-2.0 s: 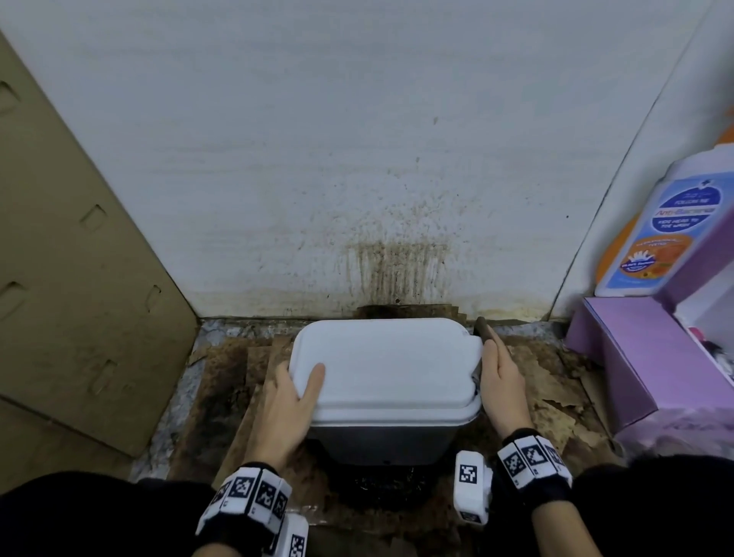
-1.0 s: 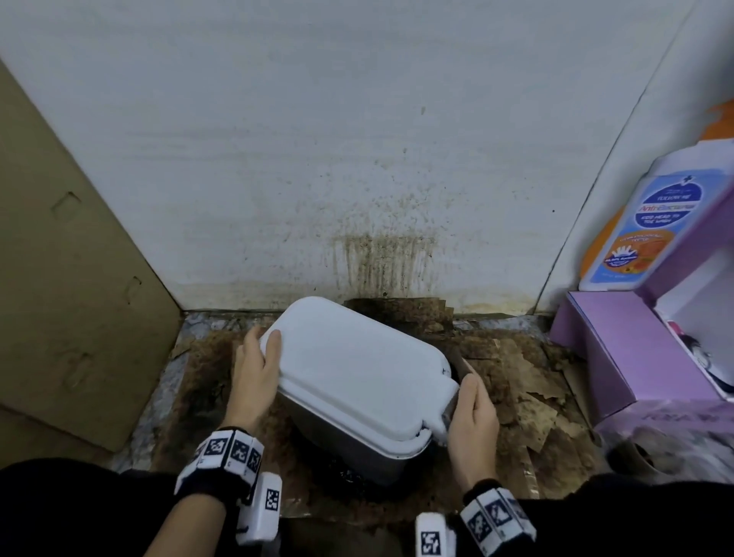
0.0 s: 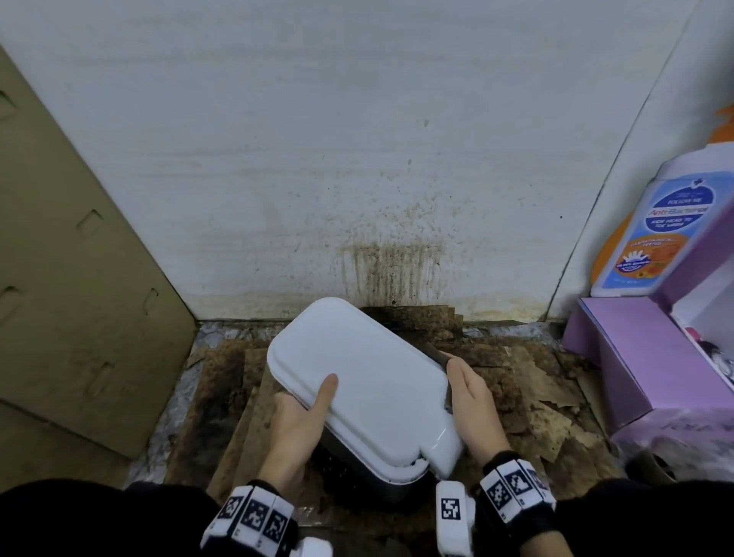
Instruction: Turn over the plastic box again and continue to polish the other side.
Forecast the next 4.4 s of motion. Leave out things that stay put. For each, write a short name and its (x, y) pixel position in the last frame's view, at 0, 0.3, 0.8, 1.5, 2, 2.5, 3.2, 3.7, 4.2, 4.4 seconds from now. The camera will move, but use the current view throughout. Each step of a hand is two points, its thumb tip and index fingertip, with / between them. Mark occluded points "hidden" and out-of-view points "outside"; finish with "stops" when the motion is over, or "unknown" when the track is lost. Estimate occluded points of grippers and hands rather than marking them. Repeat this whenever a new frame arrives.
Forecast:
white lidded plastic box: (365, 390) (374, 395) (371, 391) (373, 391) (376, 396) (327, 390) (315, 389) (312, 389) (314, 389) (316, 384)
dark brown sandpaper piece: (442, 365) (437, 401) (425, 394) (426, 388) (429, 388) (372, 382) (342, 387) (370, 409) (381, 418) (346, 398)
left hand: (336, 380)/(330, 387) (345, 358)/(320, 363) (334, 345)/(329, 364) (359, 367)/(339, 363) (363, 374)/(322, 355) (352, 374)/(333, 336) (306, 371)/(293, 341) (293, 372)/(281, 341) (294, 373)/(280, 340) (297, 376)/(283, 341)
right hand: (453, 360)/(431, 353) (454, 386)/(436, 375) (434, 372)/(428, 359) (438, 374)/(435, 355) (438, 382)/(434, 363) (379, 383)/(371, 362) (335, 401)/(336, 374) (368, 424)/(375, 399) (381, 432)/(386, 413) (339, 419)/(346, 388)

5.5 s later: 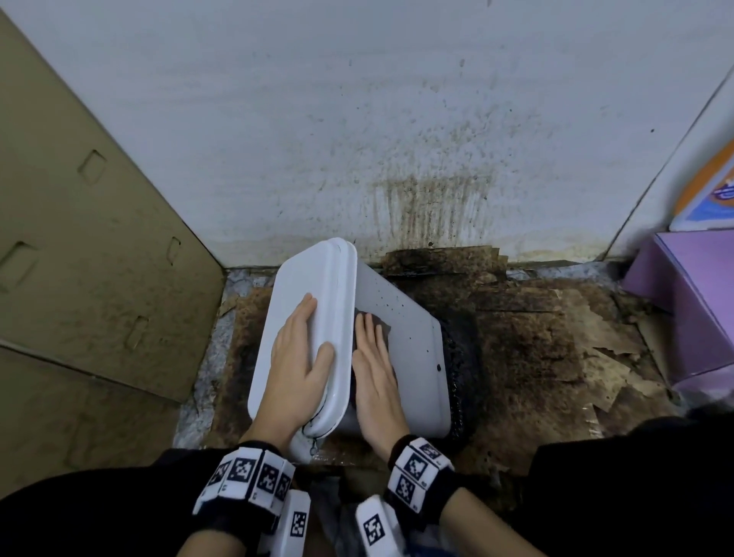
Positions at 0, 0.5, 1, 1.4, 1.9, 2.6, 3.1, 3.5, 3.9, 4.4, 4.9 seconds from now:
dark brown sandpaper piece: (372, 326) (393, 320) (418, 330) (367, 304) (420, 322) (383, 316) (421, 354) (395, 345) (383, 339) (427, 370) (398, 357)
left hand: (327, 341)/(312, 297) (326, 342)/(310, 296) (323, 339)/(306, 296) (323, 341)/(307, 297) (326, 345)/(311, 299) (328, 342)/(312, 298) (329, 342)/(312, 298) (334, 341)/(316, 298) (346, 341)/(326, 297) stops
right hand: (360, 349)/(361, 315) (389, 334)/(395, 304) (416, 345)/(423, 320) (362, 307)/(363, 279) (419, 326)/(425, 306) (376, 318)/(381, 290) (418, 369)/(421, 341) (386, 361)/(386, 330) (379, 374)/(382, 336) (423, 385)/(430, 361) (398, 375)/(402, 341)

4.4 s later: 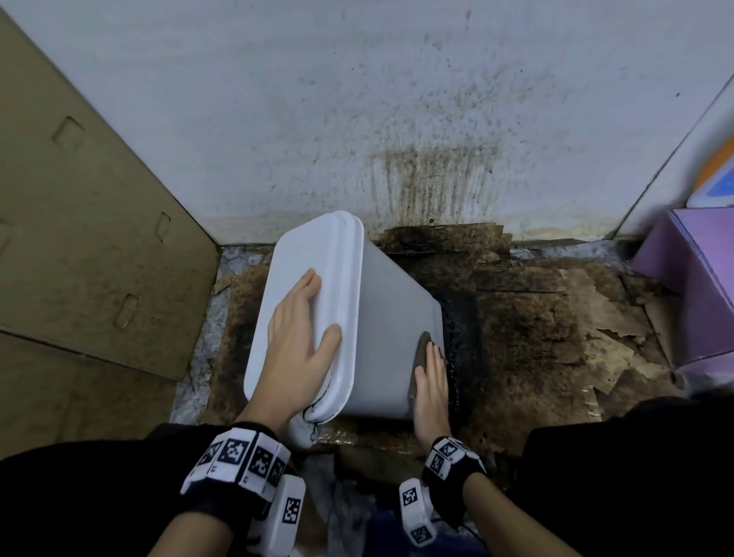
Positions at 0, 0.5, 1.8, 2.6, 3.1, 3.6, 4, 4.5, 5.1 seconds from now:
white lidded plastic box: (344, 323) (344, 323) (345, 325) (344, 326) (343, 330) (344, 335) (357, 338) (379, 343) (416, 338)
dark brown sandpaper piece: (423, 351) (392, 339) (373, 323) (424, 357) (377, 326) (401, 315) (397, 310) (446, 297) (487, 305)
left hand: (334, 324)/(316, 276) (337, 320)/(319, 275) (333, 321)/(316, 275) (333, 324)/(316, 275) (335, 324)/(319, 274) (333, 306)/(331, 270) (365, 306)/(367, 271) (373, 303)/(375, 270) (393, 323)/(364, 335)
right hand: (418, 367)/(427, 342) (391, 358)/(397, 323) (368, 352)/(371, 311) (420, 369)/(422, 361) (370, 352)/(375, 319) (419, 308)/(410, 289) (410, 308)/(405, 277) (440, 309)/(453, 274) (484, 310)/(484, 280)

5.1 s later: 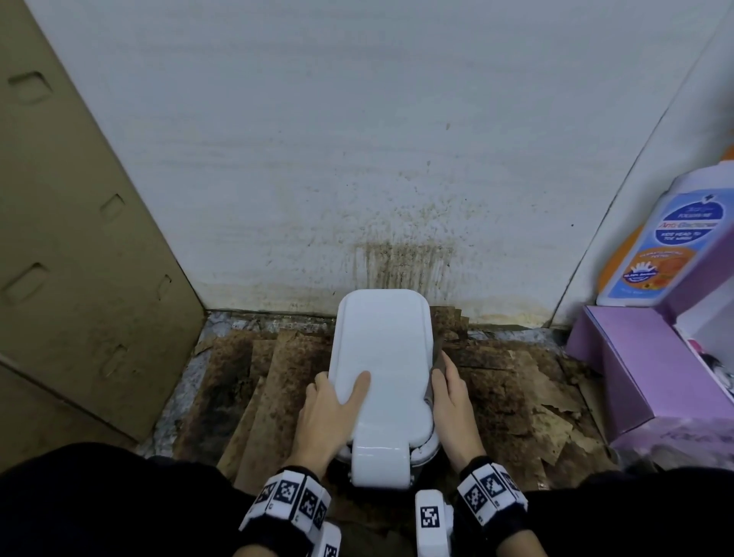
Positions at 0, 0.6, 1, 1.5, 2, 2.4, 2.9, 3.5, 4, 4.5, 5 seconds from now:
dark brown sandpaper piece: (439, 362) (440, 374) (426, 389) (459, 324) (451, 311) (474, 330) (487, 355) (471, 333) (480, 340) (472, 362) (470, 359)
left hand: (367, 371)/(341, 384) (368, 357)/(348, 357) (359, 362)/(346, 357) (343, 391)/(311, 405) (344, 396)/(315, 412) (338, 384)/(316, 384) (330, 370)/(314, 358) (320, 380)/(288, 402) (319, 360)/(287, 367) (307, 340)/(292, 339) (307, 347)/(278, 331)
right hand: (437, 365)/(438, 343) (440, 376)/(451, 359) (426, 389)/(442, 373) (454, 330)/(466, 318) (454, 319)/(451, 303) (476, 342)/(480, 326) (485, 367)/(493, 348) (471, 336)/(457, 322) (490, 356)/(482, 334) (478, 379)/(480, 358) (475, 371)/(475, 350)

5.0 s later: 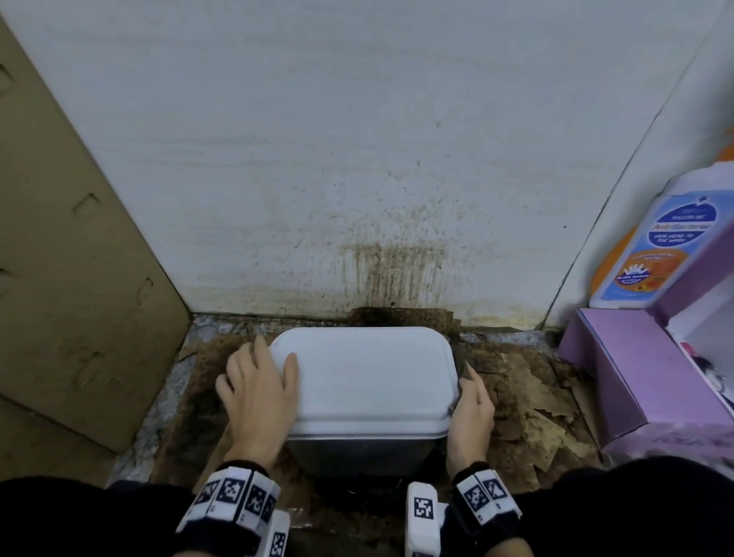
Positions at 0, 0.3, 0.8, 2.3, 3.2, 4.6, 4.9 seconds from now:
white lidded plastic box: (365, 396) (328, 392) (281, 389) (283, 385) (276, 388) stops
dark brown sandpaper piece: (461, 368) (433, 366) (376, 353) (372, 375) (374, 384) (328, 340) (346, 355)
left hand: (289, 357)/(259, 340) (390, 348)/(376, 317) (339, 330)/(329, 296) (299, 333)/(284, 290) (290, 337)/(275, 293) (306, 342)/(288, 297) (298, 343)/(280, 298)
right hand: (466, 381)/(466, 358) (440, 374)/(437, 349) (392, 360)/(391, 338) (371, 392)/(374, 365) (376, 397)/(380, 370) (334, 359)/(333, 326) (359, 362)/(348, 344)

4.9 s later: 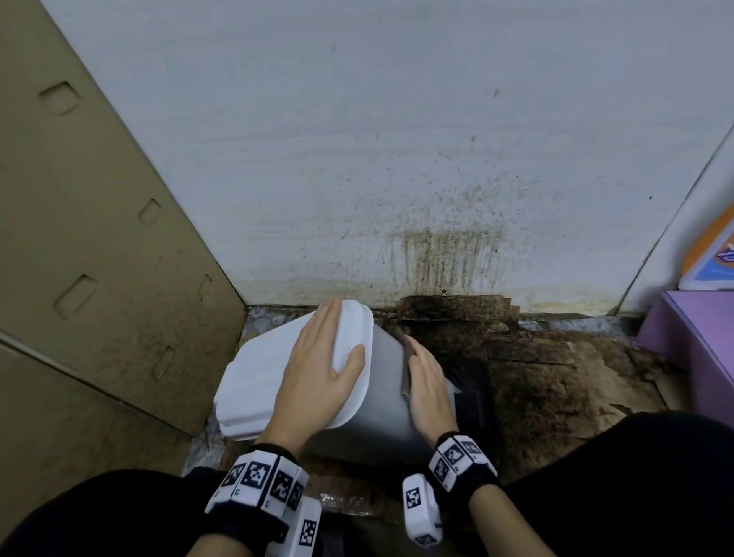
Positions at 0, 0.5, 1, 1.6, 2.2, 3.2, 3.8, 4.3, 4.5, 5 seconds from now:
dark brown sandpaper piece: (404, 350) (400, 347) (414, 356) (385, 340) (439, 391) (369, 364) (418, 378) (373, 340) (395, 354) (405, 360)
left hand: (357, 341)/(336, 295) (363, 340)/(342, 294) (357, 340)/(339, 294) (359, 331)/(339, 288) (367, 331)/(347, 288) (341, 328)/(323, 288) (341, 330)/(325, 290) (353, 334)/(335, 291) (348, 333)/(331, 290) (342, 335)/(326, 293)
right hand: (418, 358)/(405, 338) (414, 351)/(402, 330) (425, 367)/(417, 345) (389, 364)/(393, 329) (443, 408)/(445, 380) (376, 376)/(380, 338) (424, 393)/(428, 365) (382, 348)/(380, 315) (407, 358)/(403, 332) (413, 366)/(410, 340)

